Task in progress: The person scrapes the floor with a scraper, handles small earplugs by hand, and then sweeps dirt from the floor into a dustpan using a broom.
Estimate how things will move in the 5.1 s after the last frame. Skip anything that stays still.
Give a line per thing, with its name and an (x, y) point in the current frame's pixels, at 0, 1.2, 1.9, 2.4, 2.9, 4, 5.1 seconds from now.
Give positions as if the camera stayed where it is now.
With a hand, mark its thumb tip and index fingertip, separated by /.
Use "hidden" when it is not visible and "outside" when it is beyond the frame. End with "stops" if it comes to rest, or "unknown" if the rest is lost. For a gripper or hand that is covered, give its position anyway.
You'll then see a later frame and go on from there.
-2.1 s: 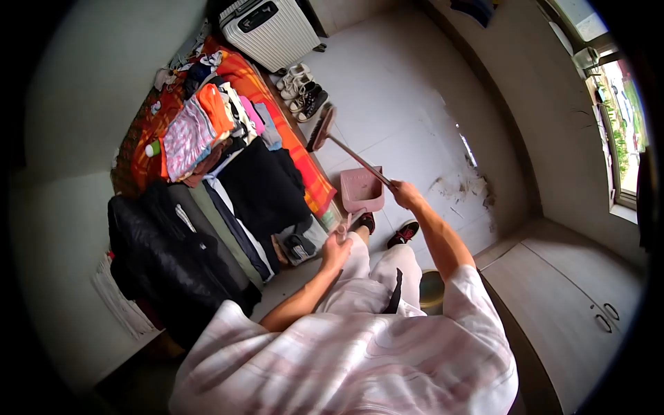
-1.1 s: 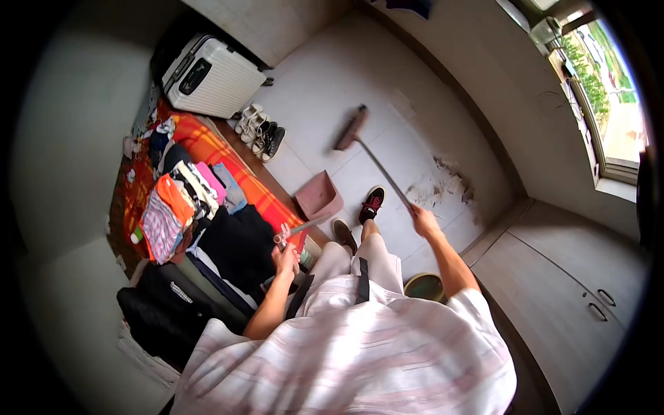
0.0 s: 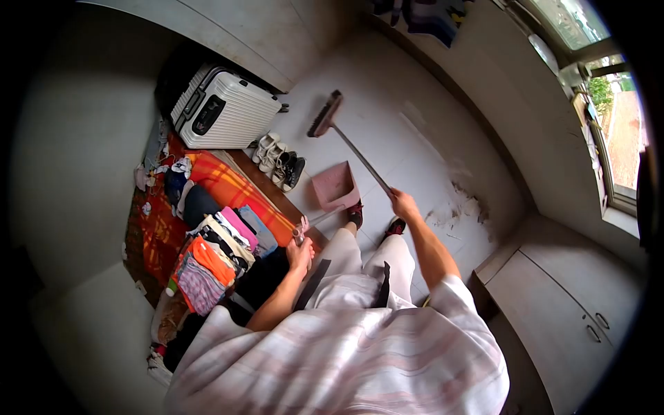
long-handled broom: (334, 126) (411, 88) (473, 169) (349, 59) (437, 142) (415, 41) (492, 132)
pink long-handled dustpan: (335, 189) (393, 162) (377, 141) (340, 118) (324, 100) (379, 45) (463, 130)
left hand: (308, 240)/(307, 241) (328, 213)/(325, 213) (319, 176)/(316, 176) (292, 161)/(290, 162) (291, 137)/(289, 139) (331, 72)/(328, 73) (418, 114)/(414, 112)
right hand: (391, 195)/(393, 191) (433, 142)/(429, 144) (489, 251)/(489, 247) (386, 102)/(388, 108) (458, 206)/(456, 212) (445, 95)/(446, 100) (492, 193)/(489, 195)

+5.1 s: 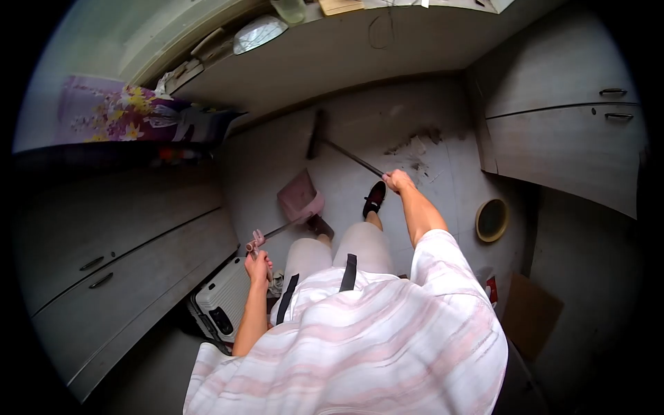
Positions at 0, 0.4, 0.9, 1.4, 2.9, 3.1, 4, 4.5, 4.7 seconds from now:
long-handled broom: (327, 142) (426, 174) (370, 125) (383, 135) (442, 152) (421, 99) (420, 91) (418, 84) (437, 94)
pink long-handled dustpan: (300, 199) (341, 176) (344, 166) (296, 193) (358, 134) (379, 122) (386, 107) stops
pile of dirt and paper scraps: (417, 146) (424, 151) (433, 155) (433, 155) (445, 153) (452, 144) stops
left hand: (264, 251)/(263, 251) (293, 224)/(291, 224) (289, 233)/(288, 234) (266, 244)/(265, 241) (314, 180)/(314, 179) (330, 163)/(328, 164) (349, 142)/(348, 144) (348, 146)/(347, 146) (354, 146)/(353, 146)
right hand: (385, 177)/(387, 176) (460, 236)/(461, 235) (424, 179)/(423, 180) (424, 195)/(426, 194) (461, 209)/(462, 210) (447, 170)/(447, 169) (436, 155)/(433, 160) (429, 137)/(424, 143) (442, 152)/(438, 158)

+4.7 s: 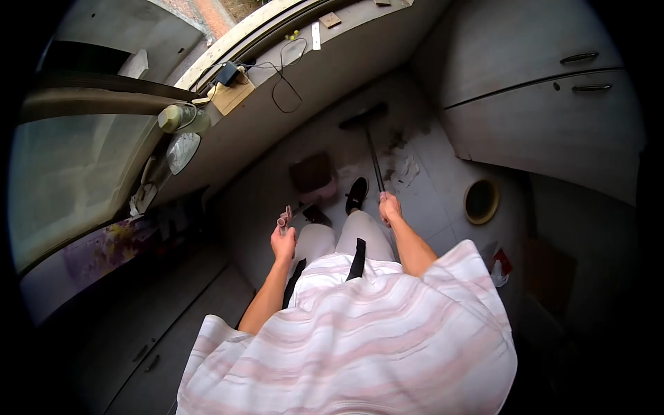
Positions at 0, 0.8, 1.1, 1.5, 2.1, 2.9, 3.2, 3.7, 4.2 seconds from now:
long-handled broom: (367, 131) (417, 171) (390, 134) (412, 180) (380, 178) (329, 232) (335, 233) (417, 234) (400, 235)
pink long-handled dustpan: (313, 177) (337, 176) (346, 174) (333, 177) (300, 214) (295, 277) (314, 284) (332, 283) (343, 281)
pile of dirt and paper scraps: (403, 165) (409, 174) (420, 170) (407, 178) (402, 175) (402, 175) (402, 175) (409, 174) (414, 173)
left hand: (292, 230)/(292, 229) (306, 221)/(306, 221) (306, 221)/(305, 221) (297, 234)/(296, 235) (279, 268)/(278, 266) (286, 310)/(285, 310) (298, 325)/(297, 326) (312, 325)/(312, 325) (321, 326)/(320, 325)
right hand: (383, 194)/(381, 197) (436, 227)/(434, 230) (419, 209)/(421, 206) (440, 242)/(441, 242) (400, 234)/(397, 241) (364, 273)/(367, 265) (387, 258)/(389, 253) (459, 271)/(461, 266) (440, 273)/(443, 265)

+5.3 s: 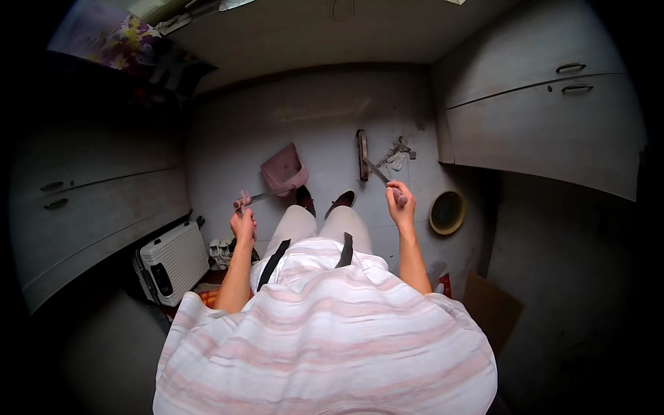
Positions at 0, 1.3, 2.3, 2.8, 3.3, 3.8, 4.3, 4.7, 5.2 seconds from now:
long-handled broom: (369, 163) (330, 179) (447, 112) (419, 154) (387, 185) (389, 178) (360, 186) (338, 191) (353, 169)
pink long-handled dustpan: (284, 171) (270, 168) (331, 130) (327, 136) (297, 194) (299, 204) (302, 185) (309, 180) (310, 179)
pile of dirt and paper scraps: (398, 157) (398, 157) (398, 157) (396, 153) (373, 171) (334, 184) (320, 175) (302, 185) (308, 181)
left hand: (250, 210)/(250, 210) (237, 196)/(236, 195) (278, 170)/(277, 172) (283, 179)/(281, 176) (272, 230)/(267, 223) (279, 226)/(277, 219) (288, 218)/(288, 210) (303, 205)/(302, 197) (298, 211)/(299, 204)
right hand: (390, 187)/(392, 182) (353, 205)/(347, 202) (445, 148)/(439, 152) (437, 206)/(434, 208) (393, 223)/(390, 231) (414, 236)/(416, 232) (367, 231)/(365, 236) (380, 243)/(382, 242) (376, 216)/(375, 220)

